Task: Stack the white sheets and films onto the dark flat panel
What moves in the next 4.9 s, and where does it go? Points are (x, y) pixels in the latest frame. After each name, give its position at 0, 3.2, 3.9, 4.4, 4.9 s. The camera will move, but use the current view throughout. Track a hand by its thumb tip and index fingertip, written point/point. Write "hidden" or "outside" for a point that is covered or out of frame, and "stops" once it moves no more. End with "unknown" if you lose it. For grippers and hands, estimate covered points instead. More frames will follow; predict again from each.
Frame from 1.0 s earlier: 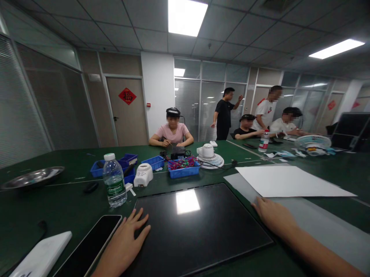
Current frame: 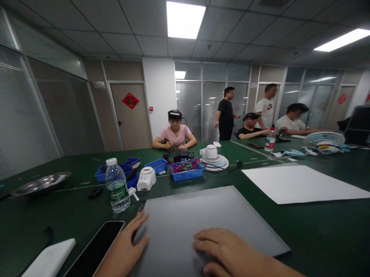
white sheet: (298, 184) (209, 222) (203, 225) stops
translucent film sheet: (202, 223) (146, 207) hidden hidden hidden
translucent film sheet: hidden (308, 191) (308, 191) (295, 197) (230, 207)
left hand: (148, 232)/(147, 215) (151, 237)/(152, 218) (151, 235)/(152, 222) (152, 240)/(151, 220) (153, 240)/(151, 221)
right hand: (205, 275)/(192, 247) (224, 251)/(222, 236) (253, 196)/(254, 183) (258, 193)/(259, 195) (236, 218)/(229, 202)

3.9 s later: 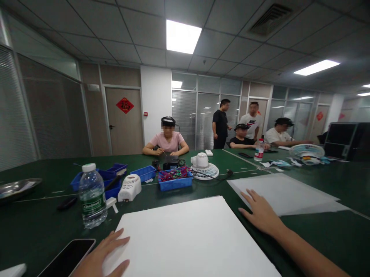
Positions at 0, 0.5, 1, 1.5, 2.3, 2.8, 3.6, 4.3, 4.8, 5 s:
translucent film sheet: (295, 202) (281, 210) (212, 221) (188, 240) (186, 241) (186, 241) (186, 241) hidden hidden hidden
translucent film sheet: (280, 192) (280, 192) (280, 192) (280, 192) (280, 192) (282, 202) (211, 245) (174, 247) stops
left hand: (123, 257)/(127, 240) (123, 264)/(126, 238) (123, 264)/(125, 239) (123, 256)/(119, 229) (119, 254)/(123, 233) (118, 257)/(124, 238) (119, 256)/(124, 238) (118, 250)/(122, 237) (118, 252)/(124, 238) (118, 255)/(124, 239)
right hand: (241, 208)/(242, 194) (245, 205)/(246, 207) (219, 235)/(214, 216) (211, 256)/(204, 237) (241, 207)/(240, 196) (253, 210)/(251, 215) (214, 242)/(210, 239) (212, 263)/(204, 253) outside/(197, 249) (207, 276)/(197, 249)

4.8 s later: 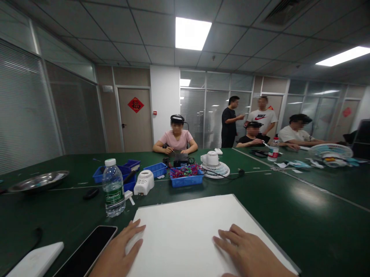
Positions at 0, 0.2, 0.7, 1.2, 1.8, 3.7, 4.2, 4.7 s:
white sheet: (197, 239) (197, 239) (200, 237) (206, 228) (206, 223) (313, 206) stops
translucent film sheet: (198, 238) (199, 237) (199, 235) (205, 228) (206, 222) (308, 205) (308, 205) (312, 208)
left hand: (141, 239)/(144, 227) (141, 241)/(144, 228) (143, 239)/(145, 226) (134, 237)/(145, 223) (144, 244)/(155, 227) unknown
right hand: outside/(215, 243) (226, 269)/(215, 243) outside/(208, 262) outside/(223, 272) (248, 263)/(236, 259) (247, 272)/(233, 264) (258, 206)/(257, 197) (268, 208)/(275, 215)

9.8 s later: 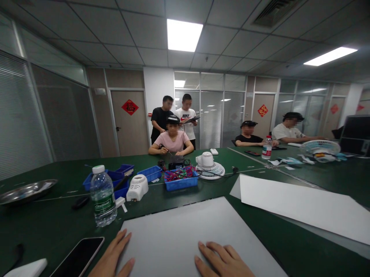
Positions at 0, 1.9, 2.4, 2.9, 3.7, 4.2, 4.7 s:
white sheet: (301, 203) (303, 198) (257, 217) (214, 236) (205, 236) stops
translucent film sheet: (330, 236) (330, 236) (330, 236) (330, 236) (330, 236) (328, 221) (261, 215)
translucent film sheet: (191, 240) (147, 220) (147, 220) (147, 220) hidden hidden hidden
right hand: outside/(196, 261) (264, 209)/(259, 206) unknown

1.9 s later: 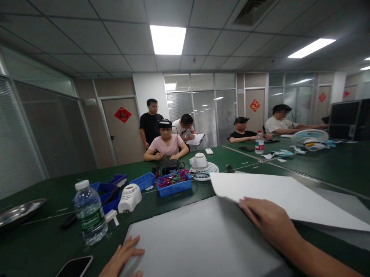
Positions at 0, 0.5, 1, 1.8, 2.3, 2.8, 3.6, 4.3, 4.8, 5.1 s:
white sheet: (277, 195) (235, 221) (194, 245) (187, 245) stops
translucent film sheet: (341, 208) (341, 208) (341, 208) (341, 208) (306, 215) (235, 219) (210, 242) (185, 250) (181, 251) (181, 251)

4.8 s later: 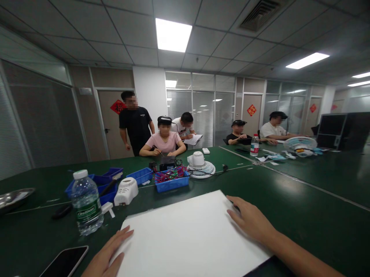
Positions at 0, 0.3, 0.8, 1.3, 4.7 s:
white sheet: (191, 235) (190, 236) (192, 235) (190, 232) (298, 202)
translucent film sheet: (191, 235) (190, 235) (192, 234) (190, 230) (284, 179)
left hand: (122, 249)/(130, 233) (125, 252)/(131, 234) (125, 254)/(132, 234) (125, 252)/(130, 232) (131, 263)/(139, 239)
right hand: (231, 211)/(228, 197) (231, 209)/(229, 197) (234, 201)/(232, 198) (239, 204)/(235, 188) (243, 216)/(235, 204)

